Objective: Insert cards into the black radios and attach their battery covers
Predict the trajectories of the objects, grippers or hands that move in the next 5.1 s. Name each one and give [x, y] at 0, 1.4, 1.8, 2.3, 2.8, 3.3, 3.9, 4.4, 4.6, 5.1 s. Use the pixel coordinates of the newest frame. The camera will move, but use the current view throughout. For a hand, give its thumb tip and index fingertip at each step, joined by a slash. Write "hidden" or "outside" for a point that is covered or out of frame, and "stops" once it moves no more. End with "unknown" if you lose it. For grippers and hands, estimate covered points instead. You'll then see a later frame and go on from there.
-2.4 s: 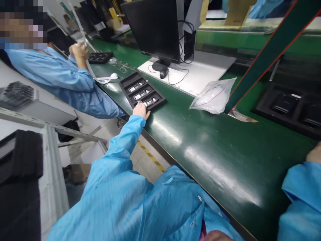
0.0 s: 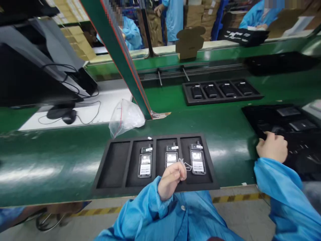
bunch of translucent rectangular gaskets: [185, 165] [182, 165] [182, 164] [178, 162] [180, 158] [182, 159] [184, 159] [186, 156] [186, 155] [183, 160]
translucent rectangular gasket: hidden hidden [186, 166] [200, 161] [198, 156] stops
left hand: [180, 175]/[183, 179] [170, 164]/[171, 176] [171, 163]/[173, 173] [174, 158]/[183, 158] [190, 168]/[196, 162] [192, 168]/[195, 158] [195, 169]/[197, 159] [194, 167]/[196, 159] [195, 165]/[196, 159] [190, 168]/[196, 160]
right hand: [259, 141]/[263, 134] [191, 171]/[191, 165] [190, 171]/[191, 169] [205, 160]/[206, 161] [202, 154]/[202, 154] [202, 152]/[203, 153] [201, 153]/[201, 150] [206, 163]/[201, 159] [206, 163]/[203, 160] [207, 168]/[202, 161]

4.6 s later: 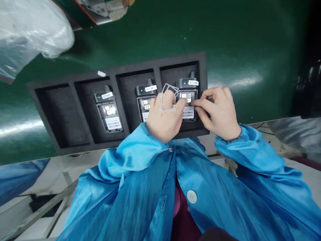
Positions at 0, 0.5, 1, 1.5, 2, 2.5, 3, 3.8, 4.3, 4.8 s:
bunch of translucent rectangular gaskets: [169, 98] [164, 106] [167, 100] [166, 97] [133, 131] [106, 131] [72, 122] [127, 113] [127, 111] [129, 106]
translucent rectangular gasket: hidden hidden hidden hidden hidden [124, 132] [141, 109] [147, 105] stops
left hand: [180, 111]/[184, 102] [173, 115]/[183, 104] [179, 111]/[181, 96] [177, 110]/[182, 95] [137, 170]/[142, 162] [99, 156]/[120, 152] [84, 130]/[110, 126] [142, 126]/[147, 110] [144, 124]/[145, 108] [148, 120]/[145, 101]
right hand: [198, 107]/[193, 103] [197, 113]/[192, 105] [194, 108]/[194, 94] [195, 108]/[195, 96] [169, 122]/[165, 115] [133, 130]/[139, 131] [148, 109]/[150, 110] [152, 100]/[155, 97] [161, 117]/[155, 111] [160, 111]/[154, 100]

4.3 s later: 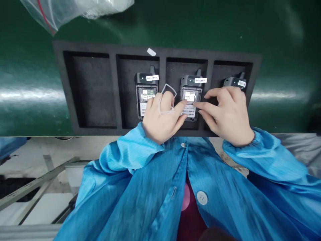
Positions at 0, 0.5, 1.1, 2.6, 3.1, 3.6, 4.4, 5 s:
left hand: [185, 115]/[185, 99] [189, 112]/[187, 92] [190, 112]/[187, 92] [184, 115]/[185, 99] [184, 115]/[185, 99] [183, 115]/[186, 99] [188, 114]/[187, 92] [186, 114]/[185, 92]
right hand: [203, 111]/[195, 104] [203, 105]/[198, 92] [202, 109]/[197, 93] [198, 104]/[195, 91] [200, 103]/[197, 91] [200, 103]/[195, 90] [199, 111]/[197, 95] [202, 110]/[199, 98]

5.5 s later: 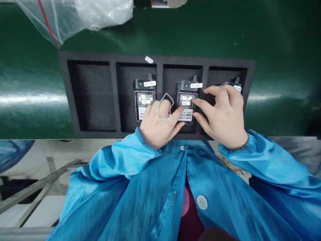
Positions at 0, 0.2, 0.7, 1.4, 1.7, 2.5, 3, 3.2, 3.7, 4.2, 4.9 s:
bunch of translucent rectangular gaskets: [165, 107] [165, 107] [161, 112] [146, 131] [136, 134] [109, 130] [117, 121] [121, 119] stops
translucent rectangular gasket: hidden hidden hidden hidden [142, 132] [130, 127] [145, 100] stops
left hand: [181, 123]/[183, 105] [181, 121]/[183, 105] [184, 139]/[187, 131] [148, 171]/[145, 168] [130, 172]/[131, 167] [102, 145]/[129, 122] [138, 126]/[141, 114] [143, 124]/[144, 108] [145, 124]/[142, 106] stops
right hand: [195, 113]/[194, 99] [195, 112]/[194, 97] [196, 119]/[193, 107] [166, 128]/[167, 123] [149, 130]/[151, 126] [140, 121]/[145, 122] [147, 94]/[155, 97] [146, 93]/[155, 95] [147, 93]/[156, 93] [147, 93]/[155, 91] [160, 114]/[151, 105]

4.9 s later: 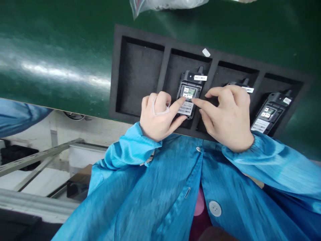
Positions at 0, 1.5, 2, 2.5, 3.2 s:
bunch of translucent rectangular gaskets: [161, 108] [160, 103] [165, 96] [164, 96] [163, 103]
left hand: [185, 119]/[184, 97] [183, 114]/[182, 93] [188, 108]/[183, 87] [188, 109]/[183, 87] [184, 116]/[183, 97]
right hand: [203, 110]/[194, 99] [203, 106]/[198, 91] [200, 106]/[196, 90] [198, 106]/[196, 90] [200, 111]/[198, 96]

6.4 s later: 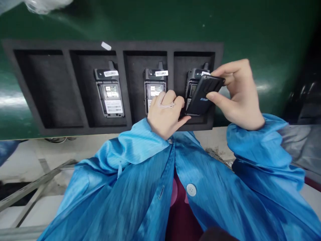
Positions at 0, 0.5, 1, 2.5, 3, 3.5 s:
bunch of translucent rectangular gaskets: [167, 104] [170, 104] [170, 105] [158, 100] [159, 102] [104, 110]
black battery cover: [205, 95] [201, 93] [197, 95] [196, 98] stops
left hand: [188, 116]/[180, 106] [189, 116]/[181, 106] [188, 115]/[181, 106] [182, 108]/[189, 93] [185, 108]/[190, 94] [144, 112]/[133, 93]
right hand: [217, 92]/[218, 73] [201, 93]/[203, 75] [197, 96]/[201, 79] unknown

